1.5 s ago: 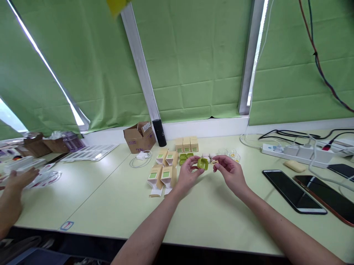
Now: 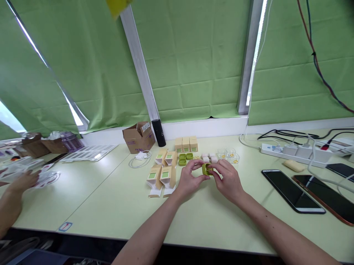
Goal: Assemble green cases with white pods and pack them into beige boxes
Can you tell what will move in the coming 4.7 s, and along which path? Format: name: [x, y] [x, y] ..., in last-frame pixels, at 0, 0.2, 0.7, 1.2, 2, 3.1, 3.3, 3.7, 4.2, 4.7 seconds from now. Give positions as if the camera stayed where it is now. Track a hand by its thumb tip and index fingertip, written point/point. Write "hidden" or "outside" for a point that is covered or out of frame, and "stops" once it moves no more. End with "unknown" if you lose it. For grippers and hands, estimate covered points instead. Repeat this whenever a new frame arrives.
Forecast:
left hand: [210, 177]/[204, 164] [211, 177]/[205, 164] [211, 178]/[206, 165] [210, 179]/[205, 165] [208, 177]/[204, 164] [201, 167]/[202, 167] [202, 168]/[203, 169] stops
right hand: [213, 169]/[208, 169] [213, 170]/[208, 170] [212, 170]/[208, 171] [211, 171]/[208, 172] [211, 172]/[206, 170] [212, 172]/[209, 161] [211, 173]/[209, 163] stops

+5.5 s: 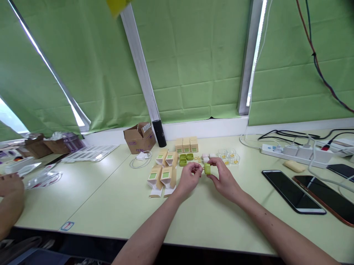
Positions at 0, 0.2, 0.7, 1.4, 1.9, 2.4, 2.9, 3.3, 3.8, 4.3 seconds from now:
left hand: [204, 168]/[202, 171] [203, 168]/[202, 171] [203, 168]/[201, 170] [203, 167]/[201, 170] [202, 167]/[200, 170] [202, 169]/[202, 171] [205, 174]/[206, 160] stops

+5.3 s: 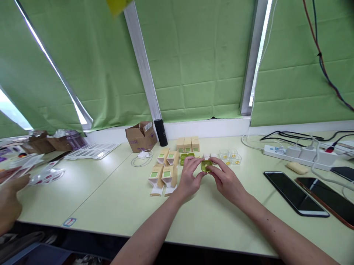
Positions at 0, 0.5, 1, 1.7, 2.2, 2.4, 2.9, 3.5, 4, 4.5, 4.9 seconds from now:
green case: [206, 166] [206, 166] [206, 166] [206, 163] [205, 168] [205, 168] [209, 164] [209, 169] [204, 162] [190, 152] [192, 154]
left hand: [205, 172]/[206, 160] [205, 172]/[206, 160] [206, 171]/[206, 160] [205, 169]/[202, 158] [202, 163]/[202, 171] [200, 161]/[202, 173] [205, 168]/[205, 168] [209, 175]/[207, 160] [204, 167]/[203, 156] [187, 153]/[189, 153] [187, 154]/[190, 154]
right hand: [214, 171]/[205, 169] [214, 172]/[205, 167] [214, 171]/[205, 166] [212, 172]/[210, 159] [212, 173]/[206, 162] [210, 173]/[206, 162] [213, 169]/[210, 161] [213, 168]/[208, 164] [217, 162]/[213, 164] [216, 173]/[213, 172] [216, 169]/[213, 166]

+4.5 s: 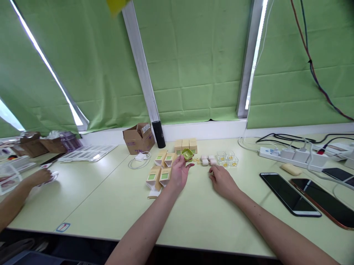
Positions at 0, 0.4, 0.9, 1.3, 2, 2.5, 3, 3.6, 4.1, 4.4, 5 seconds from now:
green case: [188, 155] [189, 156] [191, 160] [191, 159] [192, 161] [192, 161] [193, 162] [196, 163] [198, 164] stops
white pod: [213, 162] [213, 162] [212, 160] [208, 158] [207, 164] [209, 165] [208, 166] stops
left hand: [184, 155]/[187, 155] [185, 156]/[187, 156] [186, 161]/[189, 162] [187, 161]/[188, 162] [188, 161]/[190, 162] [189, 162]/[191, 163] [190, 162]/[192, 163] [194, 163]/[195, 165] [199, 166]/[197, 161] [201, 167]/[197, 162] [204, 169]/[199, 165]
right hand: [213, 175]/[210, 174] [214, 171]/[211, 168] [216, 164]/[211, 164] [210, 158]/[208, 158] [211, 166]/[207, 160] [210, 169]/[208, 160] [209, 170]/[208, 158] [206, 166]/[205, 159] [204, 166]/[204, 162] [204, 166]/[203, 162] [204, 165]/[203, 160]

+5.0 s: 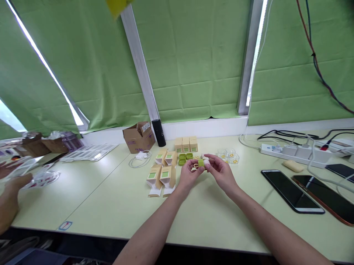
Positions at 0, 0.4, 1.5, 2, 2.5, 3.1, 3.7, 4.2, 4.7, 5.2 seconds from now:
left hand: [205, 167]/[200, 163] [206, 168]/[199, 164] [204, 168]/[201, 155] [204, 167]/[204, 156] [203, 166]/[204, 158] stops
right hand: [205, 163]/[203, 157] [205, 163]/[203, 159] [204, 165]/[206, 163] [206, 170]/[199, 163] stops

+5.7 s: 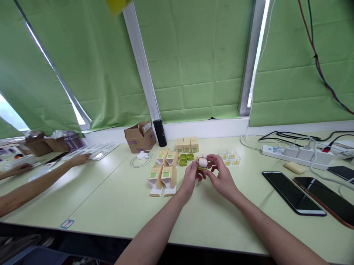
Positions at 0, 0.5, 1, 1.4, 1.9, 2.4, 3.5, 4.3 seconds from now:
green case: [201, 167] [204, 162] [204, 166] [203, 163] [201, 161] [194, 158] [189, 157] [188, 157]
white pod: [202, 162] [204, 165] [204, 167] [205, 168] [205, 166] [199, 161] [193, 159] [193, 159]
clear plastic cover with yellow print: [236, 160] [236, 160] [236, 160] [236, 160] [236, 160] [235, 159] [210, 160] [209, 161]
left hand: [196, 160]/[205, 161] [200, 167]/[200, 157] [204, 171]/[204, 159] [206, 168]/[201, 160] [202, 164]/[203, 167] [194, 160]/[195, 163] [189, 158]/[190, 161] [189, 157]/[190, 161]
right hand: [206, 169]/[207, 158] [208, 162]/[208, 158] [209, 160]/[206, 163] [214, 158]/[210, 166] [214, 158]/[209, 167] [234, 157]/[233, 153] [216, 159]/[217, 158] [211, 163]/[210, 157]

